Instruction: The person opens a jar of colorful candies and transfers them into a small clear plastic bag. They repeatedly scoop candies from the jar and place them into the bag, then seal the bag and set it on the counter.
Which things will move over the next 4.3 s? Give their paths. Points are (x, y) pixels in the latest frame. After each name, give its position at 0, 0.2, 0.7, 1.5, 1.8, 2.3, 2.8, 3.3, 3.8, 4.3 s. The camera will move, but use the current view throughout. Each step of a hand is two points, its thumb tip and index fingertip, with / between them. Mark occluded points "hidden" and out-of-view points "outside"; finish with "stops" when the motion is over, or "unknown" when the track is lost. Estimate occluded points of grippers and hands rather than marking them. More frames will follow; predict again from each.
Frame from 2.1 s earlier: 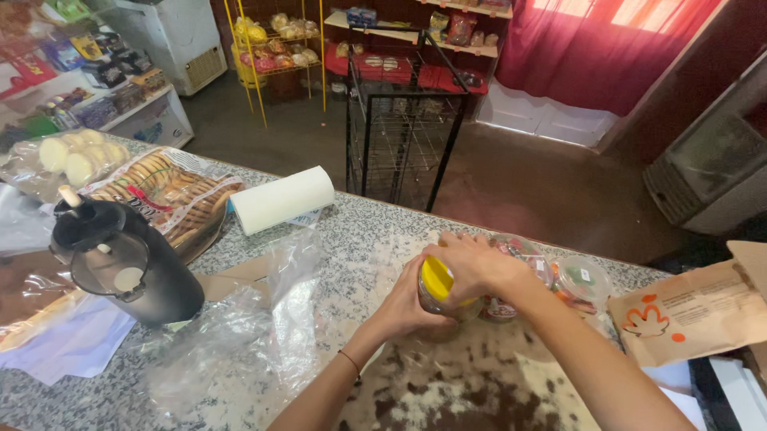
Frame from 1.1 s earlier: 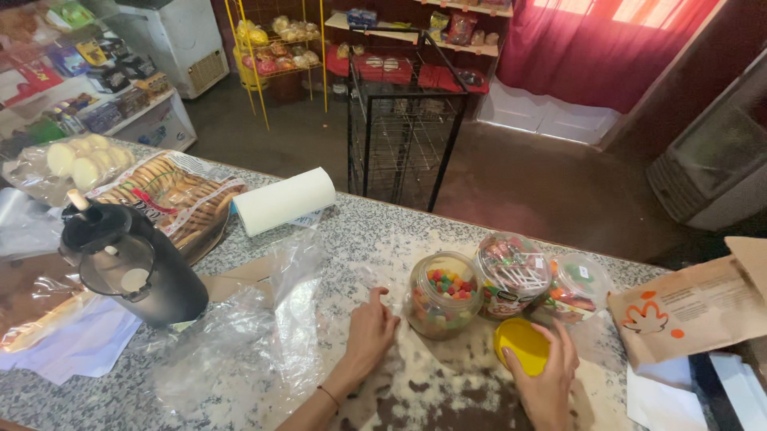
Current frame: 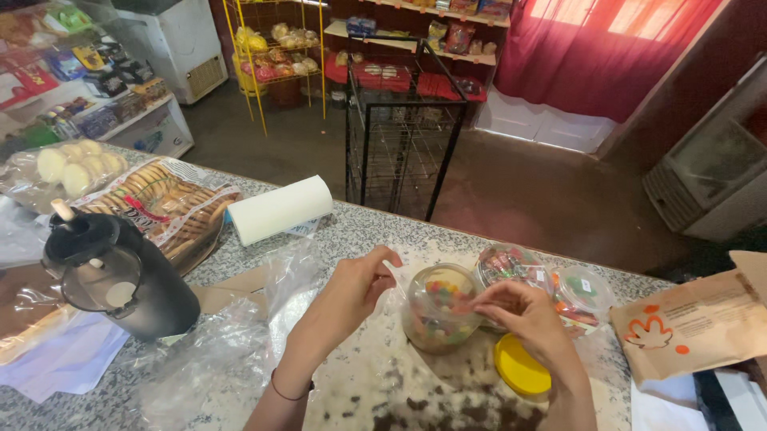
small clear plastic bag: (437, 306) (437, 295) (446, 288) (444, 303) (434, 303) (428, 310) (427, 307) (434, 310) (433, 313) (431, 316)
green candy: hidden hidden hidden hidden hidden hidden hidden (472, 285) (472, 289) (492, 282)
left hand: (389, 280)/(396, 270) (388, 277)/(391, 272) (408, 274)/(409, 279) (449, 279)/(456, 278) (442, 286)/(426, 287) (446, 299)/(435, 287) (444, 295)/(440, 286) (452, 302)/(451, 301) (457, 304)/(444, 308) (449, 295)/(456, 294)
right hand: (477, 312)/(478, 304) (486, 299)/(485, 284) (498, 285)/(502, 268) (437, 304)/(451, 268) (462, 297)/(453, 287) (434, 293)/(432, 301) (456, 292)/(444, 272) (475, 290)/(478, 282) (472, 288)/(476, 284) (495, 289)/(494, 277)

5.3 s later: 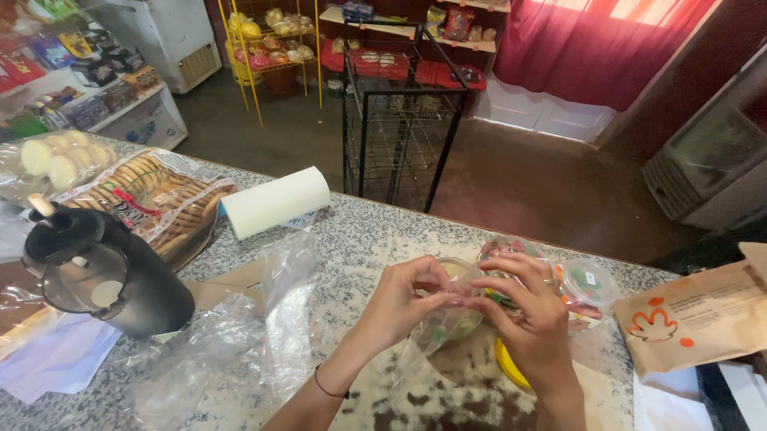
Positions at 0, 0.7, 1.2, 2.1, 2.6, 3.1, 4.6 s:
small clear plastic bag: (434, 323) (432, 305) (432, 310) (426, 315) (423, 314) (430, 305) (430, 312)
green candy: (439, 334) hidden hidden (396, 345) (400, 346) (406, 333) (408, 334)
dark blue candy: hidden hidden hidden (465, 271) (437, 281) hidden hidden
left hand: (460, 297)/(453, 293) (450, 304)/(451, 290) (457, 307)/(454, 293) (457, 300)/(452, 301) (447, 290)/(455, 279) (445, 288)/(450, 280) (450, 296)/(453, 287)
right hand: (469, 300)/(472, 287) (456, 281)/(446, 272) (429, 294)/(435, 300) (470, 278)/(465, 270) (451, 287)/(450, 286) (472, 258)/(462, 253) (442, 296)/(435, 277)

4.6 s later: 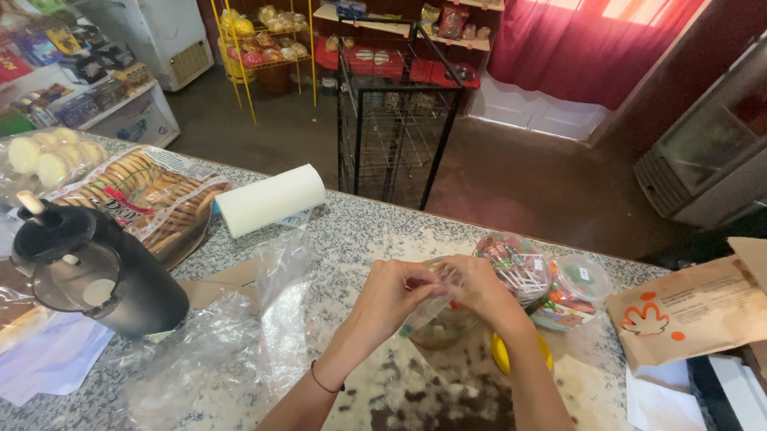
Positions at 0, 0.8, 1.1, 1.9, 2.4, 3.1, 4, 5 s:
pink and dark blue candies: hidden (466, 270) (476, 262) (445, 292) hidden hidden hidden hidden
orange and dark blue candies: hidden hidden hidden hidden hidden hidden (475, 266) (451, 269)
right hand: (437, 294)/(430, 275) (465, 276)/(467, 270) (473, 273)/(478, 256) (453, 285)/(461, 262) (478, 254)/(472, 244) (431, 303)/(429, 284) (467, 274)/(475, 258) (456, 272)/(456, 259)

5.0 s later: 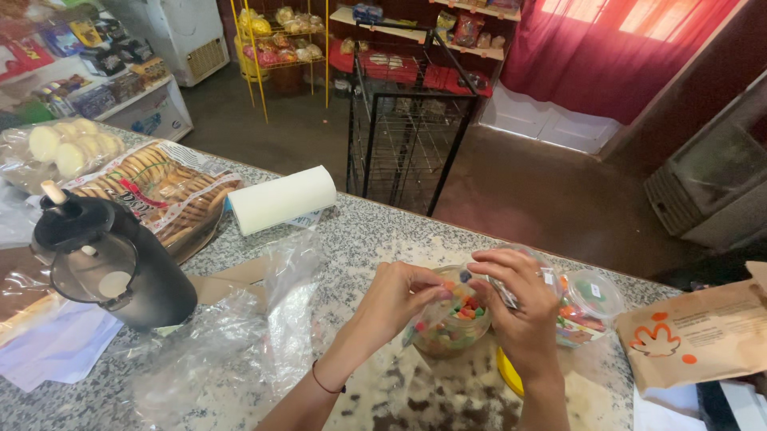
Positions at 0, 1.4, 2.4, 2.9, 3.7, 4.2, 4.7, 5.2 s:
yellow candy: hidden hidden hidden (504, 264) (422, 323) hidden hidden hidden
right hand: (469, 282)/(469, 269) (434, 305)/(433, 291) (441, 301)/(445, 297) (510, 278)/(510, 265) (479, 275)/(484, 267) (456, 297)/(451, 280) (430, 323)/(431, 293) (441, 300)/(438, 286)

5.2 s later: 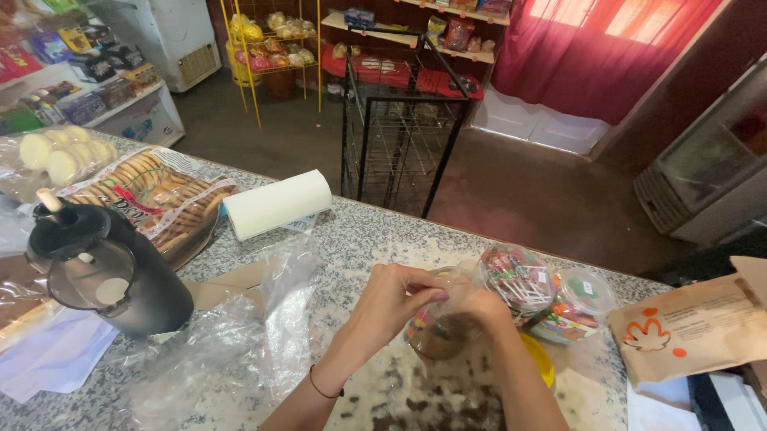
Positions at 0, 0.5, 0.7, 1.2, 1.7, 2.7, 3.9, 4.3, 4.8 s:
left hand: (445, 296)/(448, 288) (446, 294)/(452, 287) (449, 294)/(453, 285) (455, 301)/(459, 299) (454, 298)/(457, 300) (447, 295)/(451, 292) (444, 293)/(448, 289) (448, 296)/(452, 290) (452, 298)/(456, 296)
right hand: (437, 301)/(433, 287) (436, 314)/(443, 303) (445, 305)/(443, 286) (516, 275)/(516, 259) (498, 272)/(510, 258) (490, 265)/(484, 251) (425, 319)/(425, 299) (469, 293)/(459, 280) (489, 277)/(489, 277)

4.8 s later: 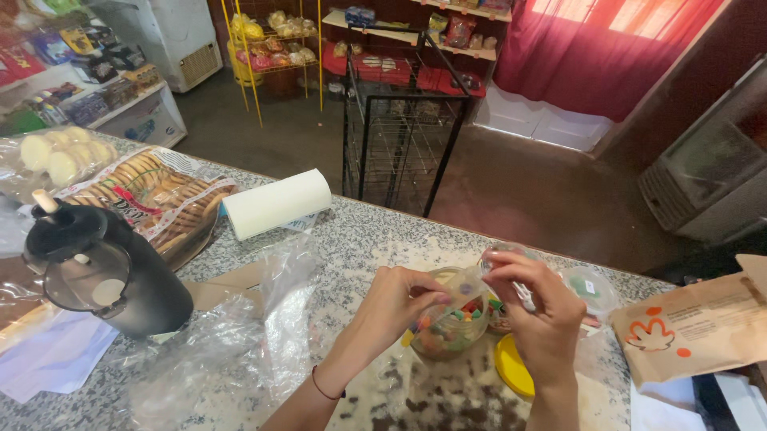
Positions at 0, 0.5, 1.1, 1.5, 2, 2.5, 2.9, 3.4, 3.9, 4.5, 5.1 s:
small clear plastic bag: (443, 308) (438, 304) (440, 306) (438, 304) (433, 308) (434, 306) (436, 304) (455, 330) (493, 337) (473, 347) (469, 351)
left hand: (451, 298)/(455, 295) (444, 291)/(447, 296) (445, 293)/(450, 294) (442, 288)/(446, 295) (441, 294)/(446, 290) (441, 290)/(445, 289) (445, 288)/(447, 300) (473, 332)/(480, 316) (478, 348)/(485, 334) (453, 337)/(456, 338) (293, 263)/(301, 257)
right hand: (488, 277)/(488, 277) (493, 277)/(495, 271) (482, 271)/(499, 267) (480, 271)/(474, 259) (442, 322)/(438, 296) (462, 271)/(465, 261) (466, 283)/(469, 259) (477, 314)/(484, 318) (509, 316)/(511, 320) (506, 296)/(504, 294) (511, 293)/(511, 285)

